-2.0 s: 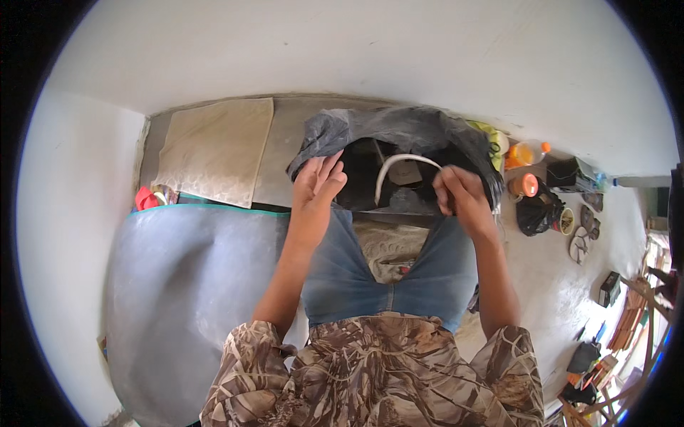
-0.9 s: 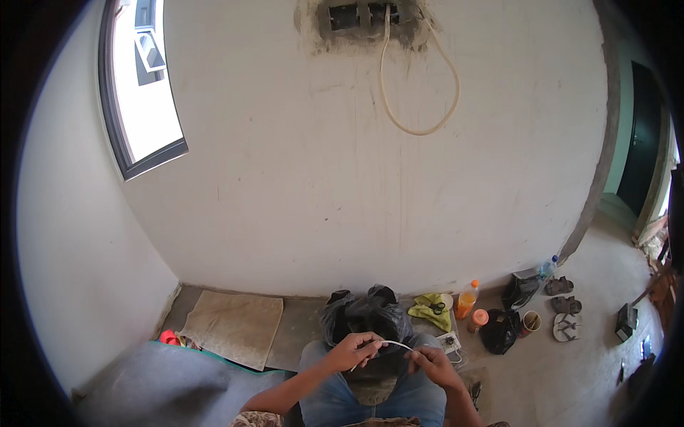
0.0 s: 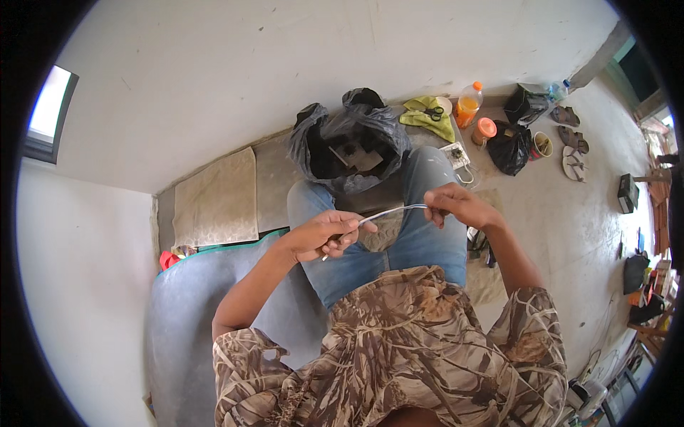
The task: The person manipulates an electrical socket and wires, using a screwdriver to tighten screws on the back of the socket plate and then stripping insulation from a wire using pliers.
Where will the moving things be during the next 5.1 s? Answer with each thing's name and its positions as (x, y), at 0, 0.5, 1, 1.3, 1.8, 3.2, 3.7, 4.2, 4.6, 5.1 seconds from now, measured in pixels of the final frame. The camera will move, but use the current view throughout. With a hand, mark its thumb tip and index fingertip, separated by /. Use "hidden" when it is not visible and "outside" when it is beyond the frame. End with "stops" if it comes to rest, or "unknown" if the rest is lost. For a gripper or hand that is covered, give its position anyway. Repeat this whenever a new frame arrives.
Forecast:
short white cable with blue core: (379, 213) (382, 214) (396, 248) (388, 254) (391, 253) (412, 269) stops
white square socket plate: (455, 155) (455, 155) (455, 155) (455, 155) (455, 155) (368, 197) (262, 194) (295, 208) (317, 218) (335, 237)
pair of short white and yellow wires: (467, 177) (467, 177) (467, 177) (467, 177) (465, 173) (427, 246) (317, 237) (351, 266) (360, 265) (362, 286)
left hand: (358, 223)/(371, 232) (353, 222)/(365, 229) (366, 252)/(366, 249) (359, 259)/(357, 258) (366, 260)/(365, 263) (363, 175)/(385, 159) (246, 182)/(276, 158) (263, 186)/(326, 172) (286, 196)/(329, 186) (342, 234)/(350, 217)
right hand: (428, 195)/(431, 217) (422, 211)/(416, 229) (411, 256)/(414, 266) (409, 258)/(410, 263) (454, 183)/(452, 175) (430, 227)/(421, 216) (460, 218)/(455, 216) (488, 247)/(489, 242) (489, 247)/(493, 244) (491, 248)/(500, 246)

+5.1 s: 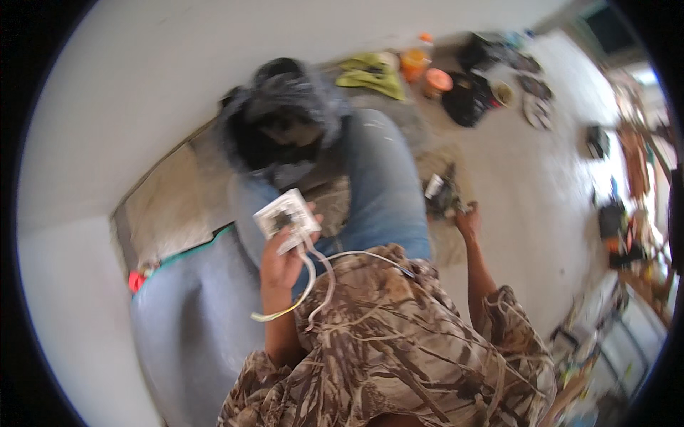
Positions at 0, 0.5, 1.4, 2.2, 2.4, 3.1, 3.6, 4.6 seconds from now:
white square socket plate: (286, 221) (312, 199) (356, 212) (360, 209) (359, 209) (354, 207) (362, 190) (391, 99)
clear-handled screwdriver: (460, 209) (498, 211) (424, 202) (404, 200) (403, 200) (480, 171) hidden hidden
pair of short white and yellow wires: (318, 280) (329, 266) (364, 264) (368, 267) (368, 268) (368, 262) (369, 243) (412, 153)
left hand: (287, 226)/(295, 202) (320, 204)/(317, 191) (369, 224)/(353, 201) (369, 229)/(351, 198) (369, 229)/(350, 198) (352, 217)/(346, 200) (349, 195)/(349, 183) (392, 106)/(374, 95)
right hand: (458, 206)/(467, 204) (510, 207)/(515, 204) (438, 195)/(452, 185) (415, 193)/(426, 181) (410, 193)/(420, 182) (487, 143)/(491, 135) (447, 196)/(450, 184) (319, 315)/(289, 272)

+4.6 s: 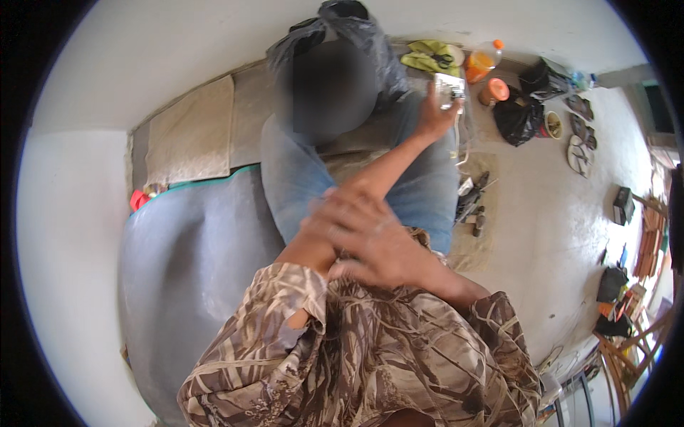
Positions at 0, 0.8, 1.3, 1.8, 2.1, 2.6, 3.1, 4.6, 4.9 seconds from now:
white square socket plate: (450, 93) (400, 155) (393, 165) (384, 170) (375, 171) (336, 165) (321, 173) (309, 147) (329, 157)
pair of short white and yellow wires: (463, 149) (427, 201) (428, 155) (412, 155) (407, 154) (399, 138) (407, 114) (398, 163) (411, 177)
left hand: (455, 98)/(439, 83) (384, 144)/(399, 146) (377, 152)/(395, 158) (368, 158)/(386, 165) (361, 160)/(377, 165) (337, 166)/(334, 157) (348, 182)/(315, 158) (300, 151)/(309, 129) (318, 162)/(328, 138)
right hand: (339, 282)/(320, 228) (446, 174)/(433, 171) (458, 192)/(443, 189) (475, 164)/(466, 157) (437, 159)/(442, 128) (443, 146)/(446, 136) (478, 161)/(453, 157) (444, 158)/(429, 154) (382, 166)/(380, 157)

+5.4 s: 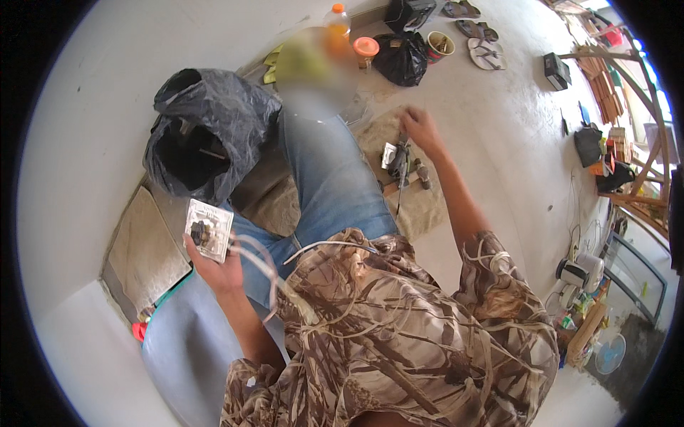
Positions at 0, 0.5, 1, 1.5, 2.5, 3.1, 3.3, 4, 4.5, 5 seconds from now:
white square socket plate: (208, 230) (264, 205) (317, 199) (319, 198) stops
clear-handled screwdriver: (402, 181) (400, 182) (355, 165) (332, 168) (311, 188) (301, 194) (297, 194) (294, 188) stops
pair of short white and yellow wires: (267, 269) (306, 264) (345, 257) (351, 260) (354, 259) (356, 256) stops
left hand: (183, 236)/(201, 215) (256, 210)/(270, 195) (326, 210)/(325, 195) (330, 209)/(324, 194) (331, 209)/(327, 192) (331, 207)/(328, 191) stops
right hand: (397, 118)/(396, 123) (404, 171)/(411, 153) (388, 137)/(391, 124) (354, 148)/(357, 130) (320, 178)/(316, 160) (324, 178)/(311, 166) (324, 179)/(305, 175) (331, 169)/(317, 163) (329, 165)/(322, 155) (331, 164)/(326, 152)

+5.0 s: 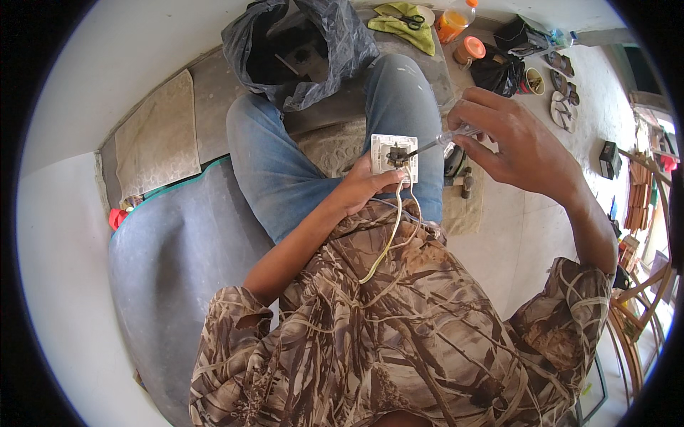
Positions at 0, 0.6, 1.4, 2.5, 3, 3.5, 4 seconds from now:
white square socket plate: (394, 159) (393, 160) (399, 159) (377, 94) (409, 40) (419, 61) (419, 61)
clear-handled screwdriver: (444, 139) (438, 157) (433, 151) (444, 161) hidden hidden hidden
pair of short white and yellow wires: (403, 233) (403, 231) (407, 229) (431, 179) (431, 180) (427, 196) (443, 201)
left hand: (402, 174)/(402, 153) (403, 173)/(402, 153) (403, 175)/(404, 155) (358, 91)/(388, 86) (412, 33)/(412, 41) (425, 53)/(413, 48) (410, 54)/(398, 43)
right hand: (464, 139)/(465, 125) (461, 165)/(463, 151) (471, 160)/(454, 143) (436, 166)/(432, 170) (437, 186)/(438, 183) (435, 195)/(435, 196) (441, 186)/(440, 180)

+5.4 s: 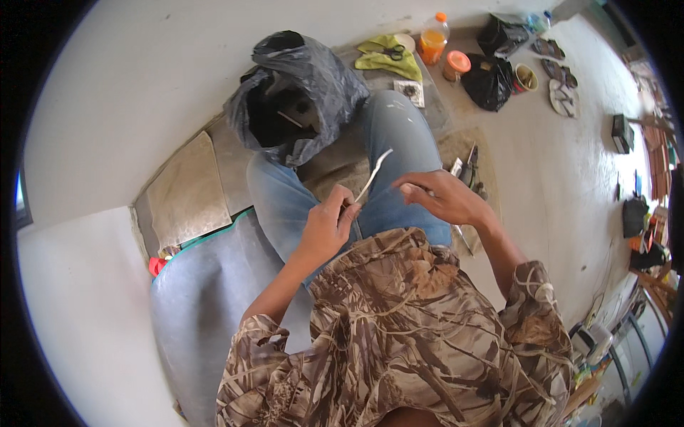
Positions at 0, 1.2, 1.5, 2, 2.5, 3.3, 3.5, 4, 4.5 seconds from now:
short white cable with blue core: (367, 187) (328, 190) (325, 181) (353, 144) (359, 135) (361, 132) (372, 133) (370, 152) (355, 188)
red utility knife: (412, 209) (412, 209) (412, 209) (412, 209) (412, 209) (493, 169) hidden hidden hidden
left hand: (358, 208)/(348, 205) (319, 195)/(340, 198) (323, 175)/(340, 169) (358, 152)/(357, 156) (364, 143)/(369, 150) (360, 138)/(372, 139) (370, 140)/(379, 144) (367, 160)/(375, 164) (352, 152)/(360, 156)
right hand: (409, 191)/(402, 182) (447, 133)/(446, 144) (444, 110)/(439, 103) (495, 193)/(485, 192) (469, 207)/(467, 203) (506, 194)/(505, 181) (473, 200)/(473, 187) (410, 124)/(398, 122) (366, 141)/(367, 136)

